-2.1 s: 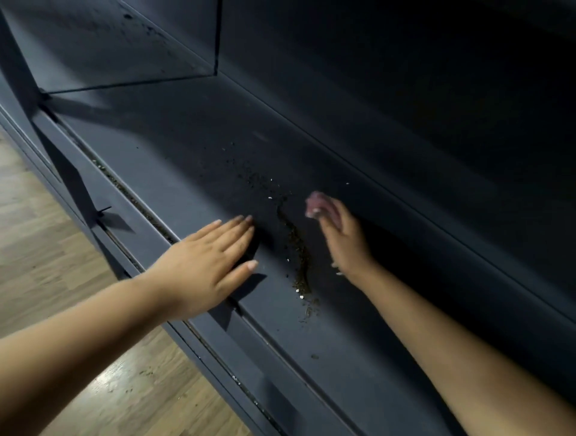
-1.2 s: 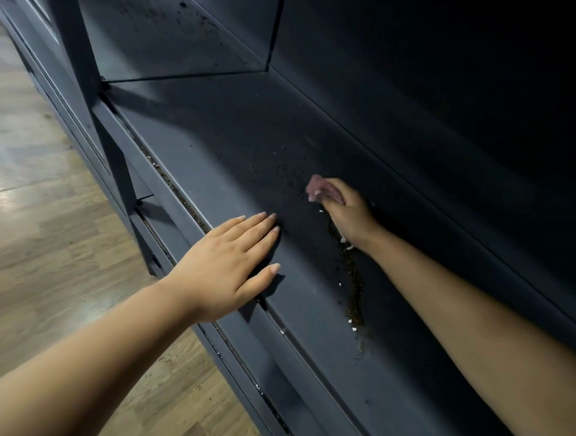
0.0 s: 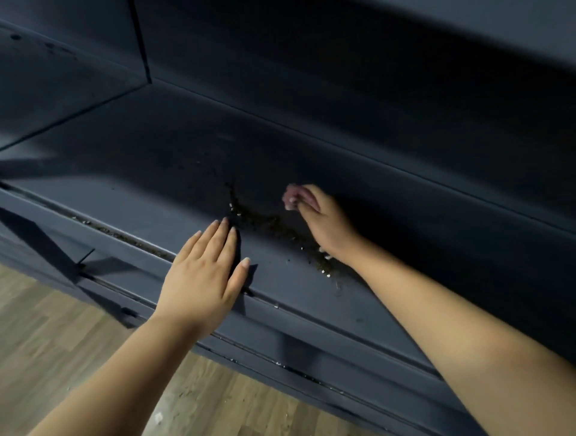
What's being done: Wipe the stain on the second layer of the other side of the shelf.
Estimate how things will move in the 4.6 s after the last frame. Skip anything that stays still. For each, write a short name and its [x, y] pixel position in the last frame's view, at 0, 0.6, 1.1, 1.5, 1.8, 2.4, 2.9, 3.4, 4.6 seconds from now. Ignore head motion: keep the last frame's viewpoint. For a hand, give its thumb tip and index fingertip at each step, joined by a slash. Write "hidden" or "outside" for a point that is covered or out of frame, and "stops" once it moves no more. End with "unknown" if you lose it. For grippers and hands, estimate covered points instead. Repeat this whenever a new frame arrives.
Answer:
pink cleaning cloth: [301, 199] [358, 273] [216, 183] [278, 201] [200, 175] [280, 169] [190, 151] [161, 167] [154, 144]
left hand: [245, 249]/[222, 232] [173, 237]/[151, 218] [172, 233]/[159, 218] [171, 232]/[159, 218] [171, 233]/[160, 216] [120, 207]/[110, 190] [114, 199]/[112, 190] [114, 197]/[114, 191] [90, 193]/[86, 178]
right hand: [295, 202]/[283, 200] [346, 266]/[357, 266] [209, 181]/[226, 178] [271, 201]/[286, 196] [197, 174]/[214, 167] [269, 164]/[280, 172] [184, 153]/[179, 149] [156, 171]/[168, 161] [143, 149]/[141, 139]

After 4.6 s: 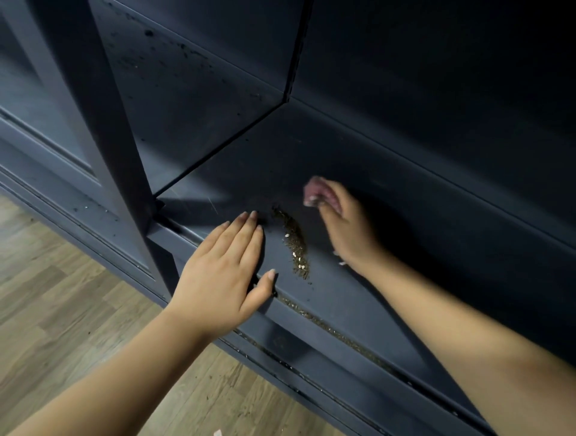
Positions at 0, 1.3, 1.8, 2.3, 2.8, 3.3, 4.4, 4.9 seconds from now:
pink cleaning cloth: [321, 195] [391, 178] [249, 179] [367, 156] [283, 162] [335, 133] [267, 115] [256, 182]
left hand: [274, 258]/[248, 226] [250, 228]/[227, 197] [248, 232]/[228, 200] [248, 231]/[228, 202] [248, 232]/[228, 202] [250, 232]/[230, 201] [250, 233]/[231, 197] [246, 224]/[222, 190]
right hand: [312, 200]/[305, 185] [380, 176]/[383, 175] [248, 184]/[239, 161] [360, 156]/[360, 154] [279, 170]/[273, 146] [329, 136]/[327, 129] [265, 120]/[255, 115] [252, 190]/[235, 176]

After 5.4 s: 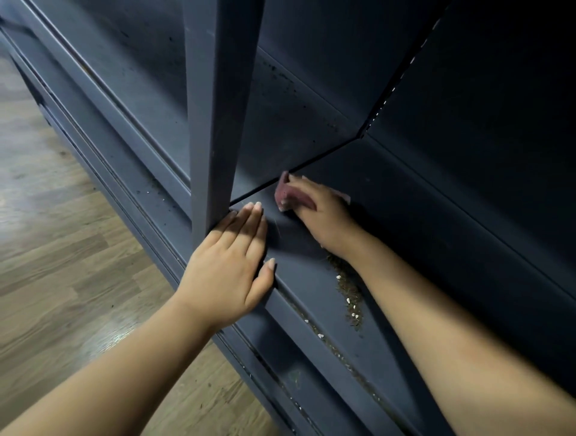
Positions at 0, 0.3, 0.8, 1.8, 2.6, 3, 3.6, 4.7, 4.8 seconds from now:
pink cleaning cloth: [295, 195] [341, 251] [267, 207] [317, 242] [366, 258] [447, 266] [337, 276] [423, 340] [438, 366]
left hand: [267, 253]/[250, 220] [269, 252]/[250, 219] [246, 273]/[235, 233] [252, 275]/[235, 233] [299, 277]/[273, 238] [299, 276]/[275, 238] [298, 276]/[277, 238] [297, 279]/[276, 243] [294, 281]/[275, 243]
right hand: [289, 201]/[282, 182] [336, 259]/[318, 240] [263, 210]/[246, 180] [323, 249]/[298, 236] [358, 258]/[358, 235] [442, 253]/[434, 242] [342, 280]/[322, 268] [426, 359]/[423, 315] [431, 372]/[426, 341]

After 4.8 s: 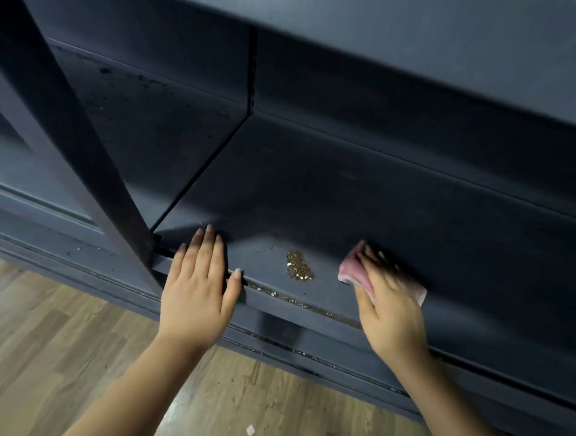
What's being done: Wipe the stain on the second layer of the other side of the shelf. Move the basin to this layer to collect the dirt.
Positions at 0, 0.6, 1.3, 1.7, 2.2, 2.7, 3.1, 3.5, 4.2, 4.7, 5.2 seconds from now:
pink cleaning cloth: [365, 271] [314, 219] [255, 248] [377, 352] hidden hidden hidden hidden hidden hidden outside
left hand: [236, 264]/[210, 241] [227, 262]/[208, 239] [224, 266]/[198, 257] [312, 412]/[245, 260] unknown
right hand: [359, 278]/[355, 258] [307, 215]/[307, 205] [261, 245]/[244, 218] [376, 348]/[337, 265] unknown

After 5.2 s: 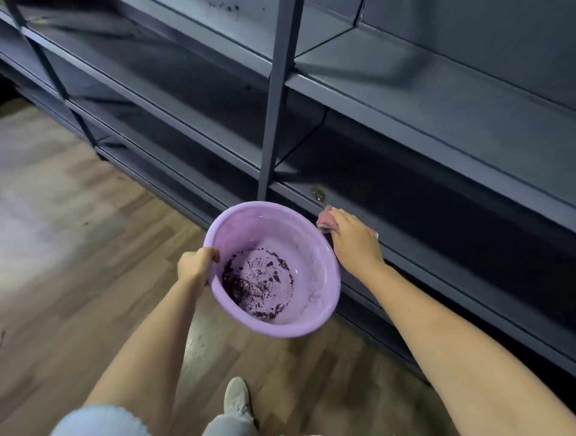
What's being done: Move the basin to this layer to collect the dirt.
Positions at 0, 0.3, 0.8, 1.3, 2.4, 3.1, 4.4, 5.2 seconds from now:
pink cleaning cloth: [331, 221] [329, 219] [343, 188] [324, 180] [304, 199] [307, 164] [358, 259] [509, 274]
purple plastic basin: [272, 269] [276, 272] [292, 245] [302, 238] [300, 232] [304, 228] [303, 285] [432, 239]
left hand: [221, 258]/[218, 263] [232, 261]/[229, 266] [250, 249]/[251, 245] [260, 245]/[260, 240] [266, 238]/[268, 234] [266, 236]/[269, 231] [244, 292]/[246, 289] [381, 248]/[379, 250]
right hand: [337, 227]/[327, 215] [334, 222]/[327, 222] [345, 189]/[344, 183] [325, 183]/[324, 172] [303, 207]/[290, 196] [309, 167]/[302, 157] [358, 261]/[344, 233] [510, 278]/[505, 246]

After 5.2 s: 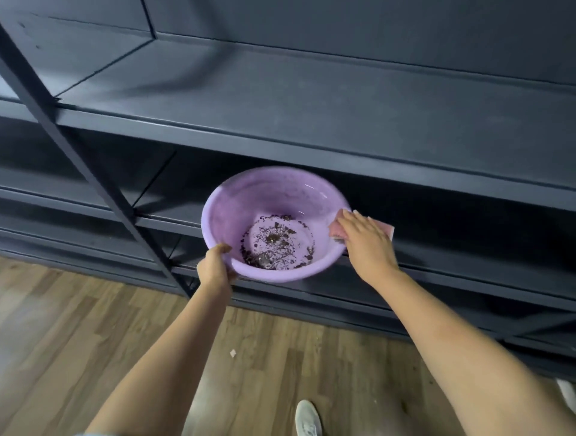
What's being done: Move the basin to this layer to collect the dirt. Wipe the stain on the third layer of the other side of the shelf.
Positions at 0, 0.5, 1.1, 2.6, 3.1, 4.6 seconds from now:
pink cleaning cloth: [351, 229] [388, 225] [388, 237] [385, 294] [398, 293] [432, 282]
purple plastic basin: [275, 224] [320, 201] [334, 199] hidden hidden hidden
left hand: [232, 252]/[232, 253] [292, 220]/[293, 222] [325, 229]/[320, 244] [356, 298]/[346, 279] [356, 293]/[341, 280] [410, 300]/[407, 276]
right hand: [352, 233]/[340, 205] [386, 226]/[378, 209] [388, 239]/[382, 217] [377, 296]/[381, 284] [396, 297]/[396, 287] [428, 281]/[430, 271]

